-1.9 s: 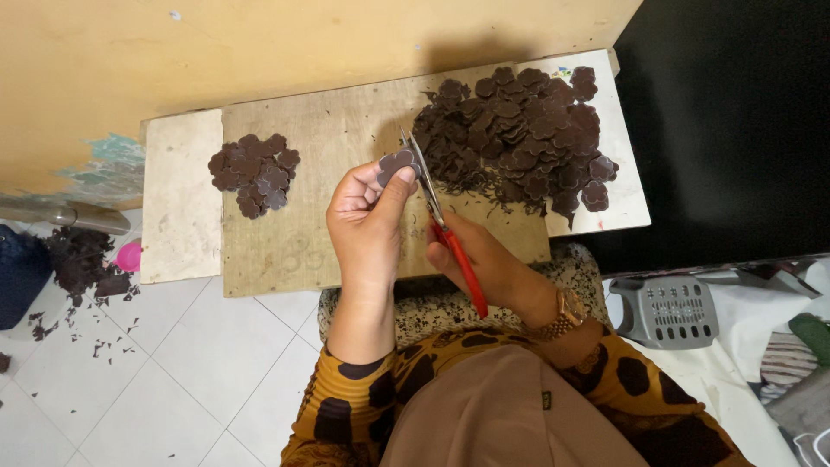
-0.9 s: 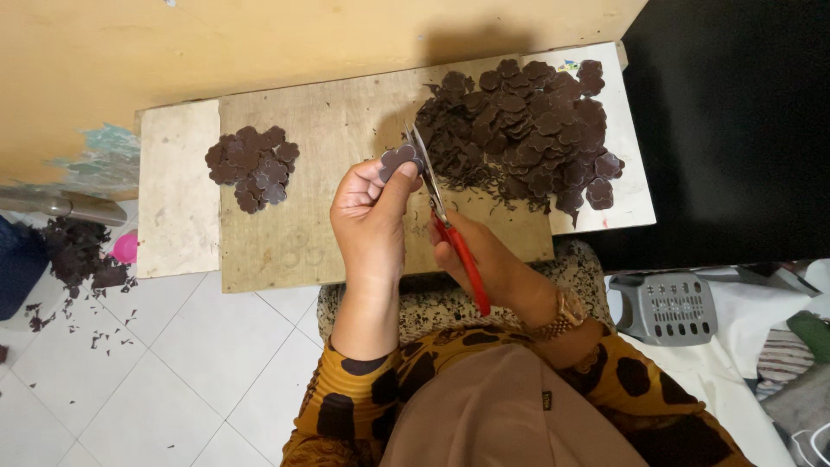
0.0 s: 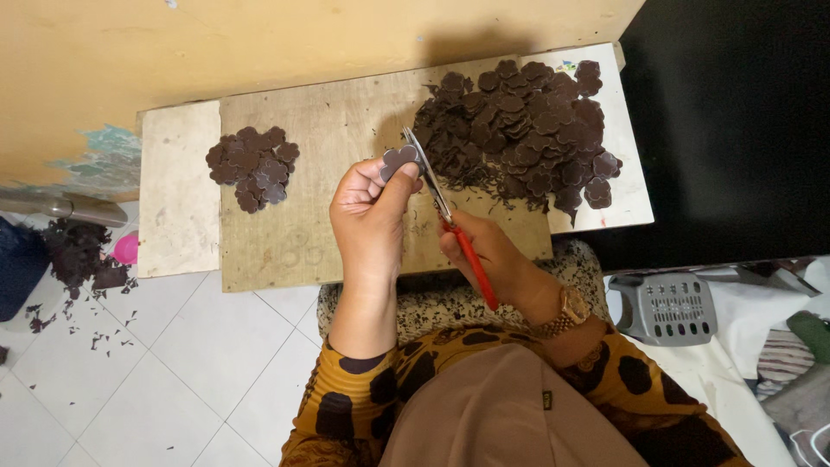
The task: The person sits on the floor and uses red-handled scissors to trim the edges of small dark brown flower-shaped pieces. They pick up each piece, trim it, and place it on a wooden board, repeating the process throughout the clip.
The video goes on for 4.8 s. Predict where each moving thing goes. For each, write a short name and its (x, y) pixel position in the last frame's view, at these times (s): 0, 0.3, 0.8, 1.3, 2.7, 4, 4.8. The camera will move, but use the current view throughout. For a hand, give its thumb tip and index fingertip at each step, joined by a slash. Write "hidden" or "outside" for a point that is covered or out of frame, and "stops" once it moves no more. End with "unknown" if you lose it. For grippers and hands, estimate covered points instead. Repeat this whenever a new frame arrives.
dark brown flower-shaped piece: (401, 162) (403, 167) (400, 165) (392, 168) (403, 181) (421, 190) (415, 193)
left hand: (406, 168)/(401, 161) (411, 174)/(405, 163) (408, 173)/(402, 163) (400, 179)/(387, 157) (407, 191)/(395, 176) (421, 196)/(415, 197) (412, 190)/(405, 194)
right hand: (442, 239)/(442, 242) (445, 245)/(452, 247) (449, 243)/(450, 249) (443, 248)/(452, 251) (448, 260)/(453, 259) (453, 256)/(445, 245) (454, 251)/(458, 252)

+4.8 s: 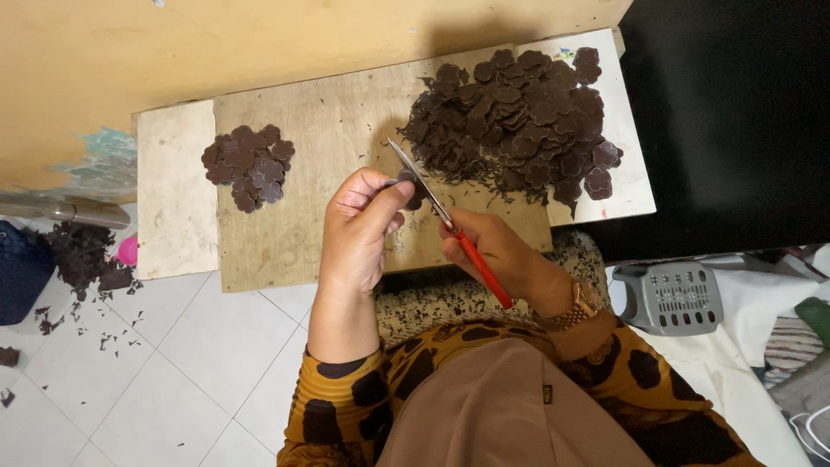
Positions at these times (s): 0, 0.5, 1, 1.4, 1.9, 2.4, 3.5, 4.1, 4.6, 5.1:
red-handled scissors: (449, 224) (449, 228) (447, 229) (447, 230) (447, 229) (446, 228) (447, 229) (476, 198) (517, 186) (522, 184)
dark brown flower-shaped piece: (406, 189) (404, 192) (398, 192) (393, 187) (390, 184) (387, 177) (394, 181) (400, 169) (359, 189) (315, 191)
left hand: (403, 186)/(395, 191) (404, 184)/(401, 188) (405, 190)/(401, 189) (402, 186)/(397, 182) (405, 190)/(393, 174) (399, 182)/(391, 162) (405, 186)/(393, 166) (387, 178)/(394, 159) (357, 187)/(354, 182) (309, 180)/(304, 185)
right hand: (446, 246)/(451, 248) (446, 251)/(450, 256) (441, 250)/(446, 253) (443, 249)/(449, 257) (440, 251)/(446, 254) (443, 245)/(449, 258) (444, 249)/(448, 257) (460, 214)/(463, 230) (497, 187)/(498, 213) (491, 186)/(496, 208)

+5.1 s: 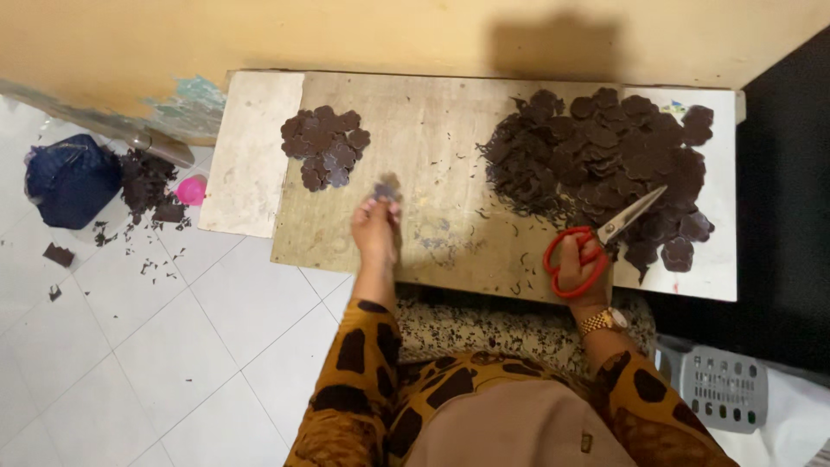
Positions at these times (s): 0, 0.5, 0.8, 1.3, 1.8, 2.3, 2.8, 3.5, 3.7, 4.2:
dark brown flower-shaped piece: (386, 193) (331, 146) (349, 150) (360, 164) (360, 160) (391, 189) (413, 204) (361, 180) (345, 154) hidden
left hand: (383, 180)/(377, 185) (328, 146)/(324, 133) (358, 161)/(344, 142) (372, 179)/(342, 150) (361, 168)/(360, 160) (395, 200)/(368, 179) (416, 211)/(392, 201) (364, 168)/(365, 175) (336, 147)/(318, 155) outside/(695, 453)

